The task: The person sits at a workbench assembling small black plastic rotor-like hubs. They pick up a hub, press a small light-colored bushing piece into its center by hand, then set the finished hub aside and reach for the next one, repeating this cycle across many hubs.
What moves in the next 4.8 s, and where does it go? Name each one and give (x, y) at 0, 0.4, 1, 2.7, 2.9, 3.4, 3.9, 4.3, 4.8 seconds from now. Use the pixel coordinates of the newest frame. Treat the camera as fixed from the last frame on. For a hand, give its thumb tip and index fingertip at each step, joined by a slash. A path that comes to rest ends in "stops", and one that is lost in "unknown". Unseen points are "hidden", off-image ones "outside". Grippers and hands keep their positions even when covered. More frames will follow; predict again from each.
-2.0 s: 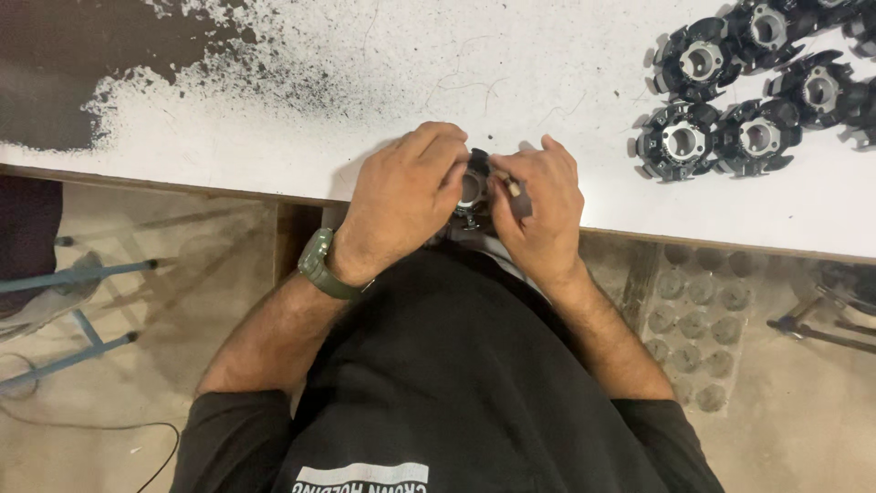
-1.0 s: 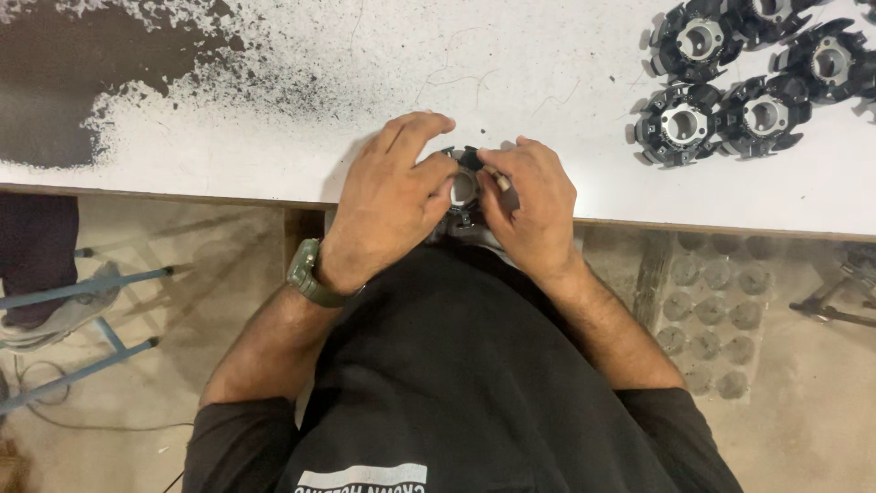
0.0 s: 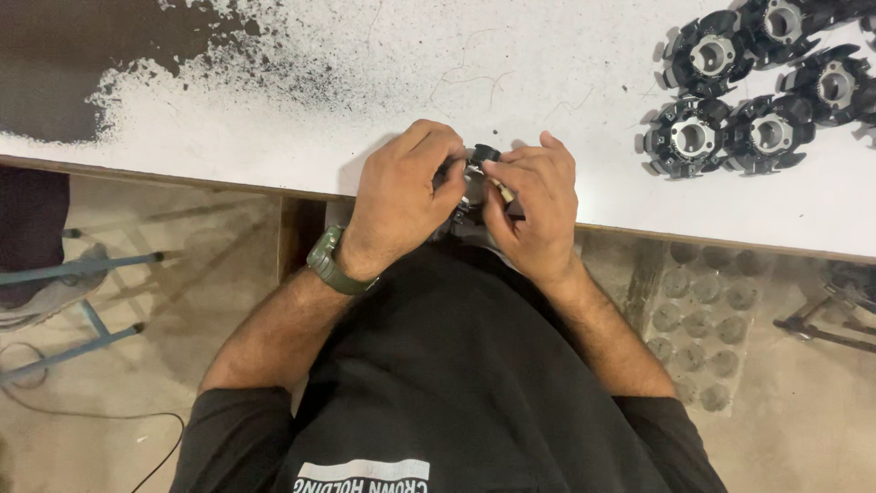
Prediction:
small blade with cream taped handle: (504, 192) (497, 199) hidden (451, 195) (558, 136) (515, 149) (521, 199) (508, 217) (508, 216)
small black bobbin: hidden hidden hidden hidden (360, 94) (494, 181) stops
left hand: (457, 167)/(457, 154) (449, 186)/(451, 154) (455, 187)/(453, 159) outside (385, 108)/(361, 79) (473, 198)/(485, 169) (474, 195)/(474, 180) stops
right hand: (491, 184)/(488, 168) (480, 189)/(478, 175) (482, 186)/(476, 172) (432, 199)/(440, 187) (554, 147)/(564, 137) (485, 198)/(494, 160) (512, 202)/(526, 191) (496, 208)/(499, 200) (497, 207)/(500, 199)

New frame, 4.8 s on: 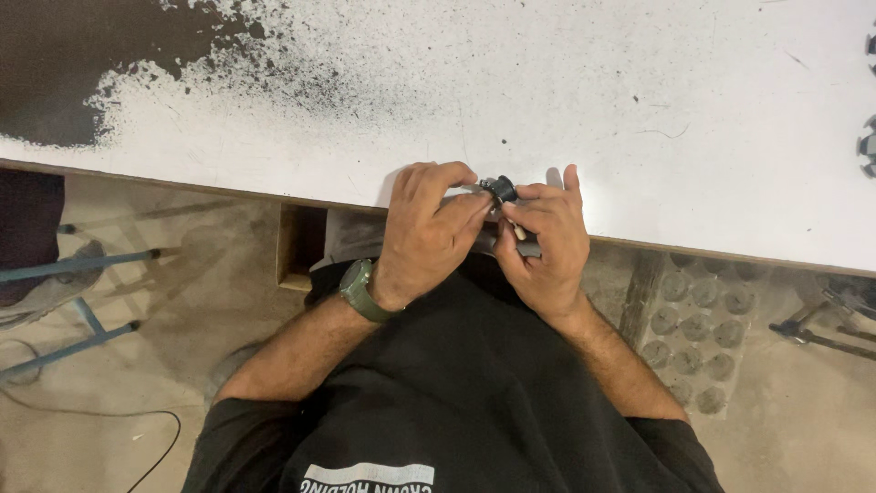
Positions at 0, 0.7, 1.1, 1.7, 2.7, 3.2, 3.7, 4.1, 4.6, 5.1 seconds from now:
small blade with cream taped handle: (517, 229) (515, 225) (535, 168) (538, 174) (520, 232) (739, 113) (490, 172) (528, 154) (544, 174) (527, 233)
small black bobbin: (500, 190) (497, 188) (503, 190) (503, 196) (505, 198) outside hidden hidden hidden hidden
small black bobbin: hidden hidden hidden hidden hidden hidden hidden (477, 183) (505, 191) (506, 193)
left hand: (483, 207)/(482, 198) (477, 205)/(477, 193) (488, 205)/(484, 168) (490, 202)/(491, 194) (485, 212)/(471, 206) (445, 212)/(445, 185) outside (471, 193)/(470, 171) (490, 215)/(490, 200) (488, 214)/(489, 201)
right hand: (506, 219)/(510, 212) (508, 214)/(502, 211) (504, 214)/(520, 177) (495, 216)/(509, 187) (507, 222)/(517, 214) (698, 130)/(728, 114) (501, 189)/(488, 186) (508, 211)/(513, 172) (509, 219)/(525, 189) (514, 226)/(520, 217)

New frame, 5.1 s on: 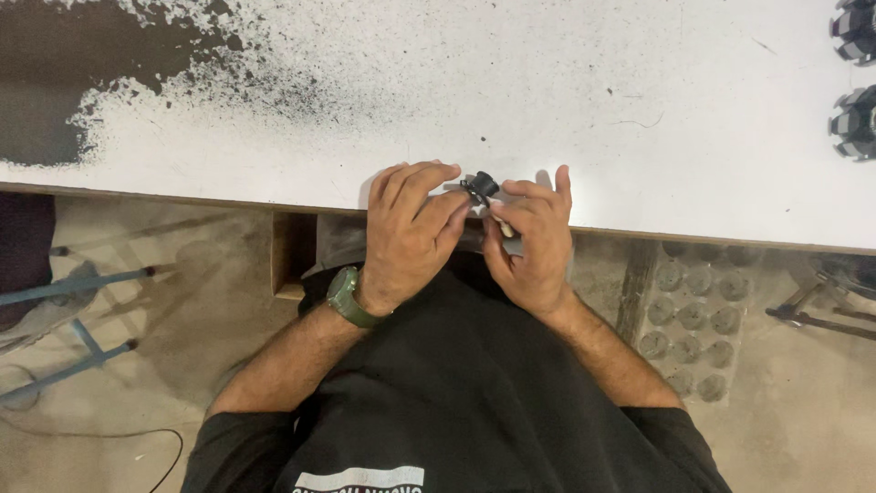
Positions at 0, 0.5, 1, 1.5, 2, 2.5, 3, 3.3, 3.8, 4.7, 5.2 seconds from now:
small blade with cream taped handle: (504, 226) (502, 231) (504, 211) (506, 191) (507, 170) (510, 172) (523, 179) (514, 229) (680, 106) (488, 157) (510, 163)
small black bobbin: (480, 188) (482, 187) (476, 188) (477, 185) (477, 192) (483, 194) (490, 195) (498, 197) (648, 58) hidden hidden
small black bobbin: hidden hidden hidden hidden hidden hidden hidden hidden hidden (448, 181) (494, 188)
left hand: (464, 209)/(463, 196) (469, 208)/(472, 201) (462, 206)/(460, 197) (456, 210)/(449, 193) (456, 201)/(456, 189) (469, 206)/(468, 195) (468, 207)/(458, 200) (479, 216)/(465, 211) (471, 266)/(480, 232) (442, 200)/(449, 165) (484, 215)/(484, 198)
right hand: (491, 220)/(494, 210) (488, 223)/(490, 214) (490, 220)/(489, 219) (501, 209)/(490, 204) (476, 211)/(491, 182) (480, 214)/(493, 186) (501, 214)/(507, 196) (501, 219)/(506, 212) (653, 125)/(678, 102) (473, 211)/(479, 172) (494, 211)/(498, 179)

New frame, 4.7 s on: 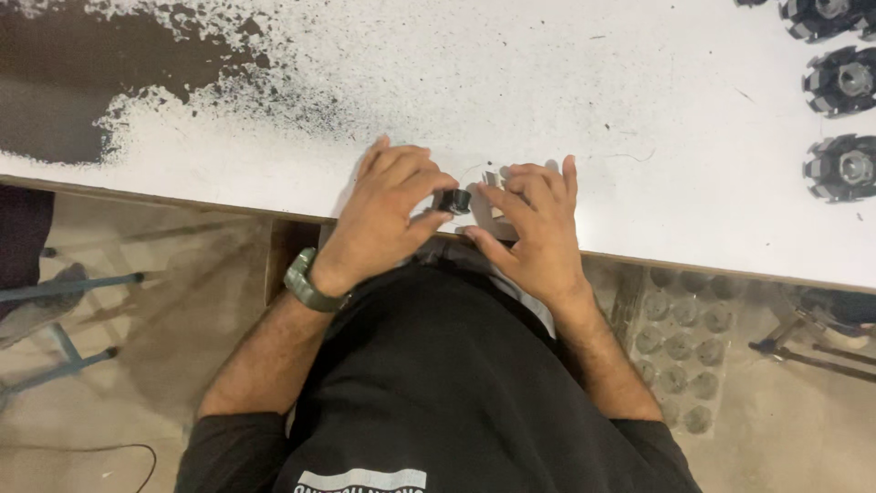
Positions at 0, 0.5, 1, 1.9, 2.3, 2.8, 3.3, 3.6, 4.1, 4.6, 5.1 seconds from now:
small blade with cream taped handle: (491, 182) (512, 189) (523, 201) (523, 199) (514, 246) (517, 251) hidden hidden hidden (517, 191) (519, 196)
small black bobbin: (453, 201) (500, 211) (501, 214) (501, 212) (498, 213) (499, 211) (494, 208) (494, 208) (494, 207) (499, 210) (498, 216)
left hand: (446, 219)/(455, 187) (486, 235)/(487, 219) (478, 257)/(468, 229) (470, 236)/(464, 222) (482, 233)/(479, 223) (487, 231)/(488, 226) (479, 227)/(478, 221) (479, 227)/(480, 222) (471, 226)/(474, 209) (476, 225)/(479, 213) (464, 221)/(462, 214)
right hand: (475, 231)/(483, 195) (494, 232)/(500, 202) (491, 235)/(510, 206) (494, 235)/(514, 207) (504, 242)/(515, 233) (502, 239)/(506, 231) (503, 241)/(507, 241) (502, 236)/(503, 234) (515, 225)/(505, 217) (489, 229)/(505, 202) (492, 235)/(504, 208)

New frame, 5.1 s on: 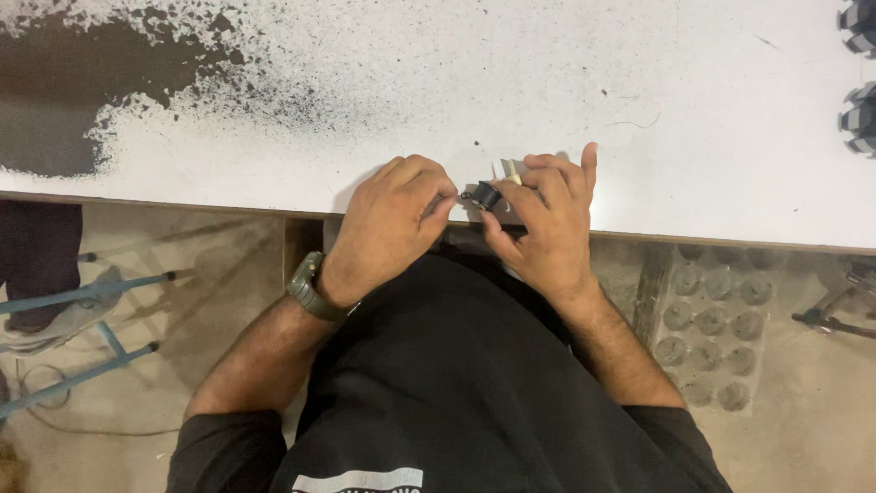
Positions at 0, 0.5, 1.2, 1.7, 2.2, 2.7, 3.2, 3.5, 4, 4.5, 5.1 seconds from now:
small blade with cream taped handle: (511, 173) (511, 168) (509, 225) (594, 138) (552, 149) (509, 162) (511, 166) (522, 165) (525, 163) (515, 223) (514, 224)
small black bobbin: (483, 196) (484, 193) (490, 194) (675, 41) outside stops
small black bobbin: hidden hidden hidden hidden outside (476, 196) (481, 193) (495, 189) stops
left hand: (450, 203)/(447, 196) (457, 206)/(454, 194) (463, 211)/(452, 206) (347, 122)/(333, 86) outside (477, 218)/(484, 178) (485, 212)/(463, 180) (492, 224)/(481, 215) (480, 222)/(464, 199) (480, 208)/(473, 199) (479, 203)/(475, 203)
right hand: (486, 216)/(495, 187) (487, 213)/(496, 182) (499, 218)/(498, 210) (590, 147)/(601, 133) (550, 160)/(554, 145) (493, 216)/(496, 180) (491, 216)/(497, 184) (489, 212)/(510, 186) (500, 209)/(512, 185) (501, 216)/(507, 205) (502, 216)/(504, 207)

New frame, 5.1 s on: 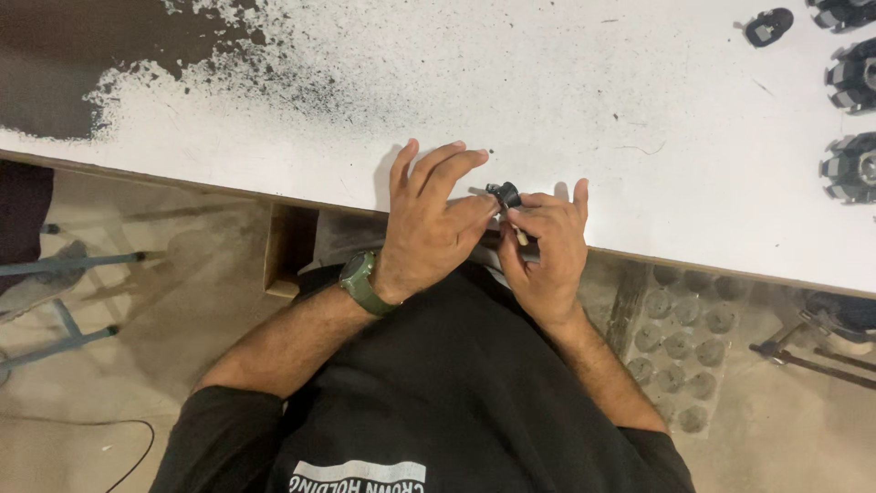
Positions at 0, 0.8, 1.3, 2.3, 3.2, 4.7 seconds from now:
small blade with cream taped handle: (520, 234) (517, 229) (535, 173) (531, 185) (550, 211) (516, 175)
small black bobbin: (505, 196) (498, 192) (504, 194) (506, 205) (529, 177) (789, 54)
left hand: (489, 211)/(485, 210) (472, 212)/(471, 205) (485, 216)/(475, 179) (481, 202)/(480, 190) (491, 225)/(488, 216) (487, 215)/(485, 164)
right hand: (508, 226)/(514, 217) (509, 218)/(506, 212) (502, 216)/(519, 184) (499, 225)/(516, 195) (542, 204)/(541, 186) (490, 222)/(503, 178)

